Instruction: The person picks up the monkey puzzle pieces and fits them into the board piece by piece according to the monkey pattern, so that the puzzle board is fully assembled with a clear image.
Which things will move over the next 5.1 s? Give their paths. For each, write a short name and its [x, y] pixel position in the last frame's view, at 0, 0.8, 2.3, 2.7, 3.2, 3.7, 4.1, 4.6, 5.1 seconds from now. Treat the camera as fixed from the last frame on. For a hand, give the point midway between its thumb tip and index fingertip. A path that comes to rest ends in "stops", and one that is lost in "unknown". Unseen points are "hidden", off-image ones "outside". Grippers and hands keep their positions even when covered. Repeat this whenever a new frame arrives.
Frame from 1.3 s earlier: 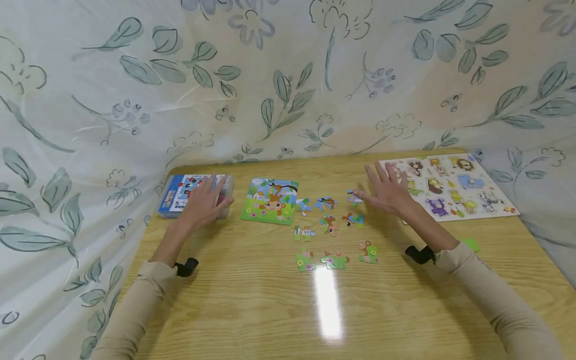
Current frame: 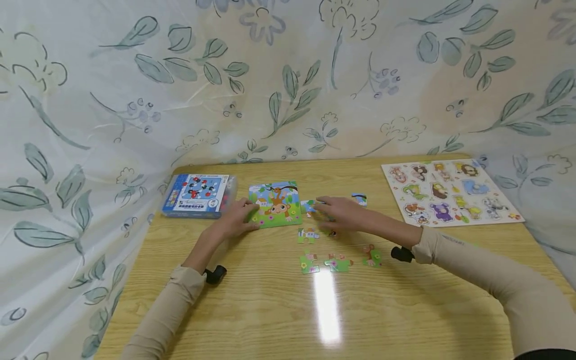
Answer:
square monkey puzzle board: [275, 204] [275, 212] [275, 216] stops
jigsaw piece with sky and cloud: [308, 207] [307, 207] [268, 200] [258, 201] stops
right hand: [319, 217] [313, 213] [271, 202] [263, 204] [261, 206] [261, 207] [260, 204] [262, 202] [264, 195]

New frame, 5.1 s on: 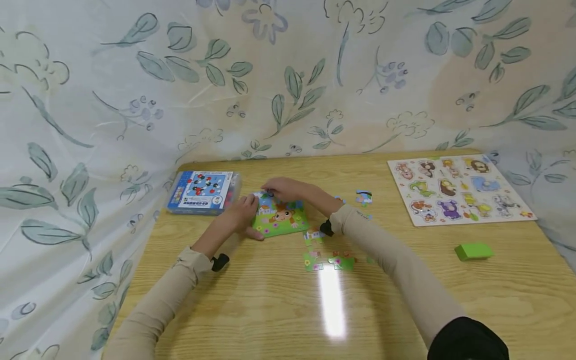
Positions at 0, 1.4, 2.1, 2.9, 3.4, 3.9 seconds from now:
right hand: [268, 191] [338, 206] [338, 210] [340, 207] stops

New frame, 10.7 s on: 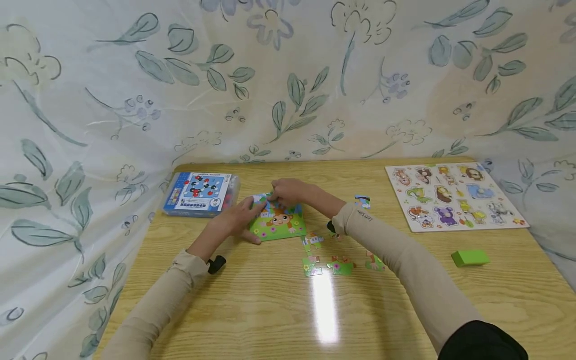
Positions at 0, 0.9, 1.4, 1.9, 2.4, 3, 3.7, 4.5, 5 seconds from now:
right hand: [273, 202] [276, 192] [280, 189] [279, 191] [286, 189] [361, 205] [364, 206] [364, 215] [365, 214]

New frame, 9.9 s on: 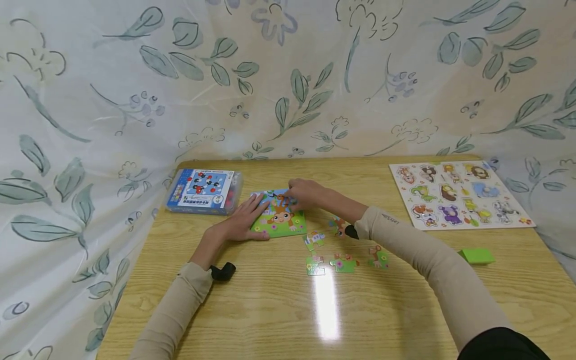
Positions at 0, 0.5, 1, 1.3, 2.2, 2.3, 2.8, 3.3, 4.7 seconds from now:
jigsaw piece with white fence and grass: [314, 240] [314, 240] [314, 240] [314, 240] [314, 240] [314, 240] [313, 241] [315, 241] [268, 215]
left hand: [270, 218] [270, 219] [256, 224] stops
right hand: [289, 202] [288, 203] [288, 203] [289, 203] [322, 246] [322, 246] [322, 246] [323, 246] [274, 221]

